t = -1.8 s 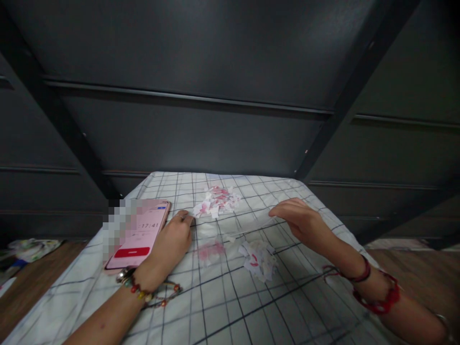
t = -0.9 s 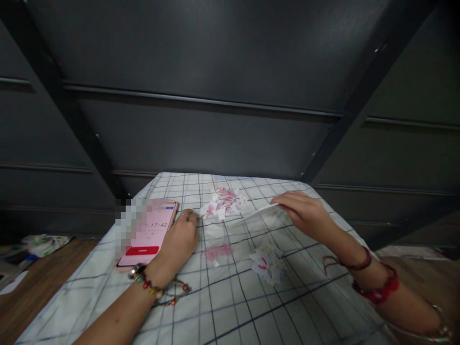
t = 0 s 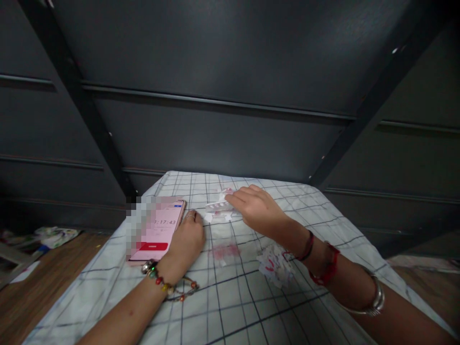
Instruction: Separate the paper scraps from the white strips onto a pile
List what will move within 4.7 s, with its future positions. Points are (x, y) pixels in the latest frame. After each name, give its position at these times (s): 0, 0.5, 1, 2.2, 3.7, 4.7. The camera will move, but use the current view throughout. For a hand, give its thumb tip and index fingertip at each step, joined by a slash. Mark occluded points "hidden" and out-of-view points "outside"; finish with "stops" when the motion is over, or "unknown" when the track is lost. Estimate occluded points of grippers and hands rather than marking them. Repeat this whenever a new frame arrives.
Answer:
clear plastic ruler: (221, 206) (224, 207) (236, 210) (251, 218) (276, 225) (232, 204)
right hand: (239, 201)/(230, 205) (244, 203)/(232, 209) (265, 206)/(246, 208) (278, 209)/(264, 216) (301, 212)/(287, 217) (254, 200)/(242, 199)

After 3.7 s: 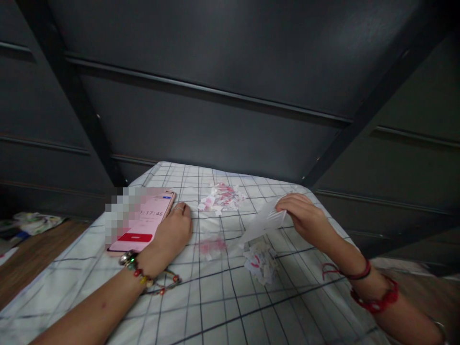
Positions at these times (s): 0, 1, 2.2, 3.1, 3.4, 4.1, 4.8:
clear plastic ruler: (264, 222) (221, 198) (232, 208) (247, 203) (257, 209) (256, 213) (264, 220)
left hand: (186, 217)/(188, 212) (185, 216)/(188, 211) (193, 218)/(198, 213) (194, 217)/(200, 209) stops
right hand: (290, 210)/(275, 215) (244, 195)/(231, 194) (270, 209)/(253, 214) (282, 206)/(262, 205) (293, 210)/(272, 209) (295, 214)/(274, 214) (300, 216)/(280, 217)

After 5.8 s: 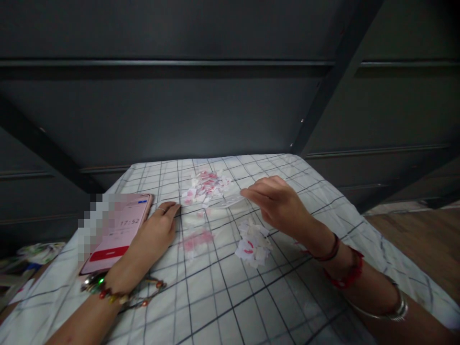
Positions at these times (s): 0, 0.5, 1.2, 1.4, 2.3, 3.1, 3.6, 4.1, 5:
clear plastic ruler: (229, 199) (227, 202) (224, 198) (227, 205) (230, 206) (252, 191) (234, 198) (227, 207) (233, 209)
right hand: (263, 197)/(240, 199) (265, 196)/(244, 199) (258, 195)/(241, 198) (258, 197)/(243, 204) (266, 199)/(246, 204) (289, 184)/(269, 186) (273, 190)/(251, 193) (262, 198)/(242, 205) (272, 195)/(252, 203)

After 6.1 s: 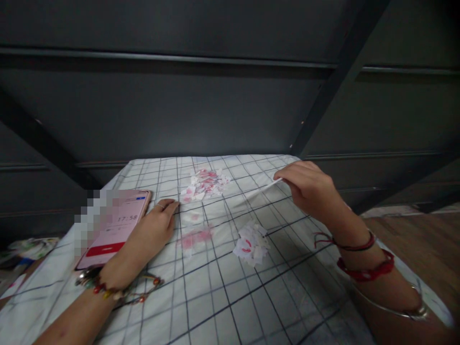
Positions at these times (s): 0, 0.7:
clear plastic ruler: (256, 193) (221, 200)
right hand: (290, 180)/(272, 183) (249, 198)/(234, 201)

